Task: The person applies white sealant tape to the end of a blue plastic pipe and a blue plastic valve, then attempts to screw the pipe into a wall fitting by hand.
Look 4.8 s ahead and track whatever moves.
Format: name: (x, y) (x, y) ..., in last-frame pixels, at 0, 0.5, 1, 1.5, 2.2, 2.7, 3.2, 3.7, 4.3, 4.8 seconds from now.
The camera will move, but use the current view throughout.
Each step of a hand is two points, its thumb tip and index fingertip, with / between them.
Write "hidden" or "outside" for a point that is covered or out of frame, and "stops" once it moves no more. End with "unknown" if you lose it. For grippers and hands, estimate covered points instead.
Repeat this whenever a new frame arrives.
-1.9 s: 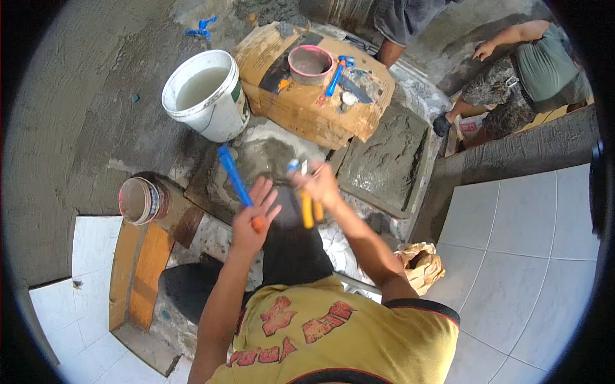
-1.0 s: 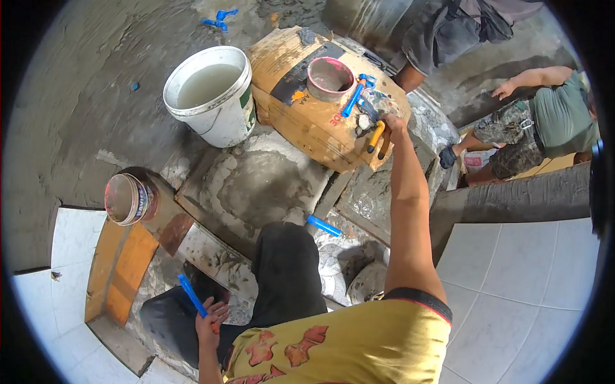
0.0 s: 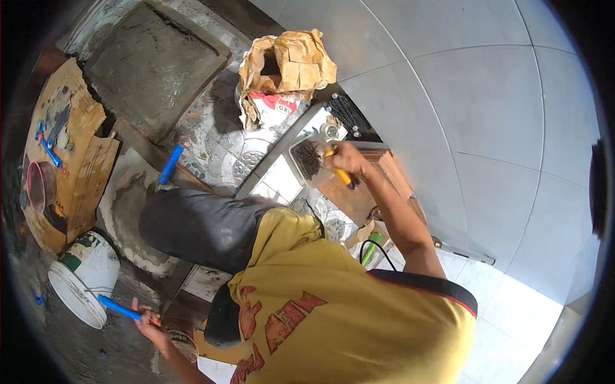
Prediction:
blue plastic pipe with orange threaded end: (125, 311) (140, 304) (156, 311) (215, 359) hidden hidden hidden (301, 359) (276, 376) (119, 344)
yellow-handled pipe cutter: (337, 168) (336, 126) (334, 122) hidden hidden hidden hidden hidden hidden hidden
blue spool of white sealant tape: (40, 129) (40, 129) (40, 129) (40, 129) (47, 118) (46, 124) (24, 139) (49, 114) (56, 117) (62, 252)
round blue and clear tape cover: hidden hidden hidden hidden hidden hidden (21, 134) (48, 113) (56, 119) (48, 134)
left hand: (146, 310)/(136, 298) (161, 305)/(152, 294) (175, 315)/(166, 304) (224, 349)/(217, 349) (366, 345)/(363, 345) (351, 350)/(346, 351) (336, 345)/(332, 345) (321, 347)/(318, 347) (279, 369)/(277, 371) (120, 327)/(119, 321)
right hand: (327, 164)/(324, 151) (338, 124)/(338, 118) (333, 123)/(335, 111) (59, 119)/(59, 116) (46, 113)/(41, 114) (49, 125)/(44, 121) unknown

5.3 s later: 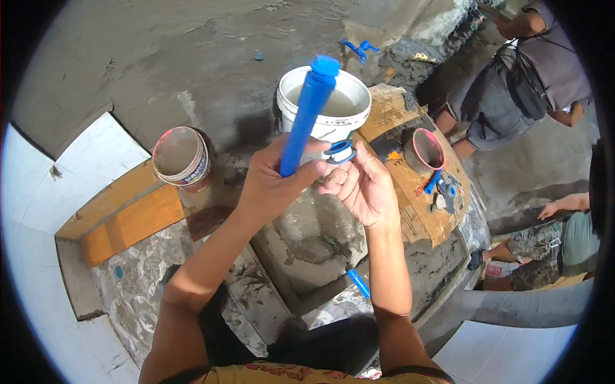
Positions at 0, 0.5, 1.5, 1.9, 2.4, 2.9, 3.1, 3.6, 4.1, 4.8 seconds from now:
blue plastic pipe with orange threaded end: (304, 125) (317, 153) (268, 119) (267, 124) (262, 122) (278, 145) (275, 154) (265, 154) (306, 233) (289, 213)
blue spool of white sealant tape: (339, 152) (326, 165) (307, 172) (308, 170) (311, 176) (358, 164) (355, 163) (351, 147) (335, 153) (345, 160)
left hand: (318, 160)/(318, 141) (308, 170)/(309, 153) (287, 155)/(286, 153) (286, 153)/(286, 152) (276, 148)/(276, 149) (272, 151)/(288, 144) (270, 153)/(280, 145) (281, 166)/(276, 149) (320, 196)/(324, 191) (287, 161)/(311, 165)
right hand: (366, 141)/(333, 146) (341, 150)/(316, 158) (316, 167)/(300, 156) (308, 173)/(300, 149) (309, 192)/(313, 184) (363, 168)/(352, 166) (362, 162)/(353, 165) (361, 142)/(350, 143) (344, 150)/(335, 152) (359, 160)/(343, 157)

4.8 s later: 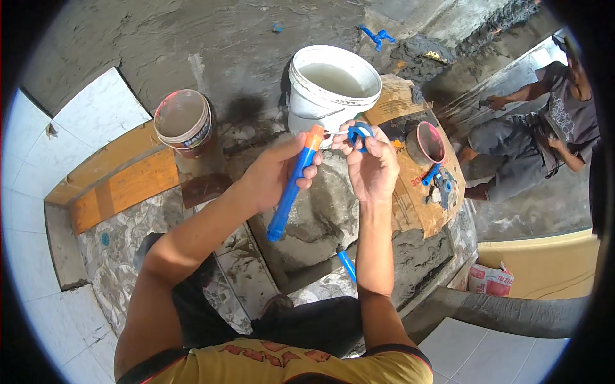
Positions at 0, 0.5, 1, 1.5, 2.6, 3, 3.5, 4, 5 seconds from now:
blue plastic pipe with orange threaded end: (295, 182) (288, 173) (285, 188) (283, 159) (293, 181) (273, 157) (301, 211) (273, 160) (274, 180)
blue spool of white sealant tape: (360, 135) (350, 152) (334, 134) (344, 202) (366, 147) (334, 214) (355, 130) (342, 253) (353, 169)
left hand: (301, 129)/(322, 137) (304, 129)/(317, 129) (327, 190)/(331, 177) (317, 157)/(320, 142) (327, 191)/(335, 175) (306, 160)/(316, 137) (325, 210)/(339, 191) (314, 167)/(317, 140) (315, 189)/(320, 176)
right hand: (372, 137)/(357, 133) (352, 162)/(349, 161) (335, 142)/(331, 140) (334, 219)/(338, 205) (360, 175)/(362, 156) (329, 227)/(329, 217) (352, 137)/(344, 140) (338, 268)/(343, 256) (353, 199)/(361, 181)

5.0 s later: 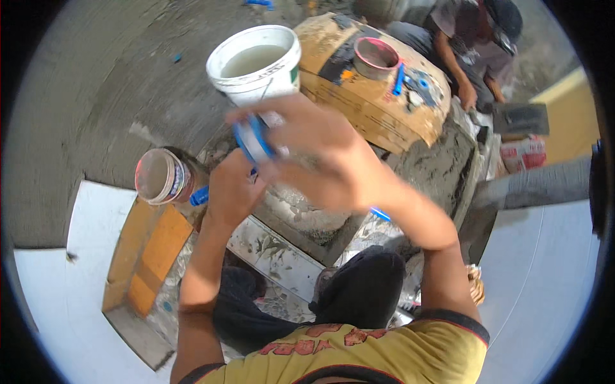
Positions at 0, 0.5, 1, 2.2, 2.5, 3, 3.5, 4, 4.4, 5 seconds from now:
blue plastic pipe with orange threaded end: (234, 182) (207, 162) (266, 183) (248, 175) (247, 173) (257, 181) (260, 195) (238, 177) (250, 183) (262, 184)
blue spool of white sealant tape: (254, 141) (311, 185) (285, 77) (297, 238) (315, 231) (311, 229) (301, 123) (305, 210) (301, 123) (287, 119)
left hand: (274, 168)/(271, 154) (240, 143)/(230, 129) (304, 181)/(306, 165) (272, 158)/(266, 141) (268, 157)/(261, 140) (277, 166)/(275, 155) (295, 193)/(293, 184) (269, 160)/(260, 142) (285, 177)/(281, 162) (297, 179)/(294, 163)
right hand: (274, 165)/(266, 147) (317, 198)/(309, 187) (292, 80)/(291, 86) (306, 259)/(303, 247) (315, 251)/(317, 246) (313, 251)/(313, 240) (314, 140)/(297, 126) (315, 219)/(309, 208) (304, 135)/(298, 131) (291, 140)/(289, 137)

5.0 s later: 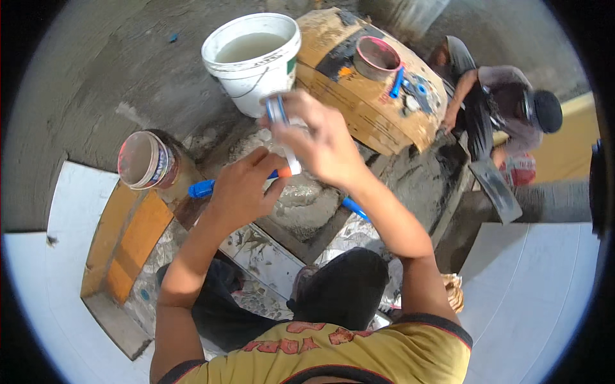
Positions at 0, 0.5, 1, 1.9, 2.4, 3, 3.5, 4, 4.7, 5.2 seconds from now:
blue plastic pipe with orange threaded end: (244, 180) (216, 165) (230, 169) (213, 159) (239, 177) (248, 183) (213, 160) (241, 189) (251, 186) (251, 188)
blue spool of white sealant tape: (277, 112) (289, 202) (296, 157) (296, 182) (289, 126) (281, 91) (298, 208) (278, 121) (281, 145) (280, 126)
left hand: (281, 176)/(279, 158) (251, 150)/(244, 133) (263, 159)/(257, 141) (248, 146)/(237, 128) (275, 171)/(272, 157) (284, 180)/(282, 168) (247, 144)/(237, 122) (285, 175)/(280, 160) (276, 168)/(274, 164) (283, 177)/(275, 165)
right hand: (279, 135)/(277, 131) (298, 210)/(291, 195) (298, 160)/(288, 152) (300, 201)/(291, 185) (293, 132)/(287, 134) (280, 106)/(271, 102) (301, 219)/(296, 209) (276, 138)/(265, 140) (285, 159)/(277, 164) (281, 135)/(271, 141)

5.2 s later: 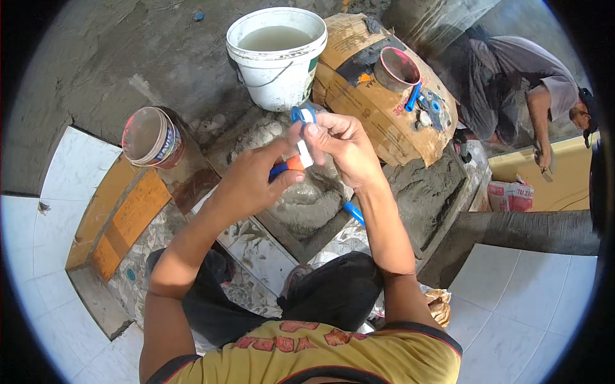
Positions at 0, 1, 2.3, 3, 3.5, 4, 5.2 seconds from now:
blue plastic pipe with orange threaded end: (264, 177) (254, 170) (250, 174) (245, 167) (217, 144) (215, 142) (240, 167)
blue spool of white sealant tape: (305, 118) (297, 123) (286, 127) (291, 113) (278, 159) (290, 156) (294, 131)
left hand: (299, 170)/(292, 157) (290, 165)/(275, 147) (288, 167)/(286, 153) (279, 166)/(279, 150) (256, 138)/(254, 113) (255, 130)/(252, 108) (288, 165)/(284, 142)
right hand: (305, 128)/(293, 132) (298, 135)/(286, 137) (299, 131)/(288, 125) (291, 129)/(281, 120) (286, 172)/(283, 157) (295, 167)/(289, 156) (294, 149)/(292, 139)

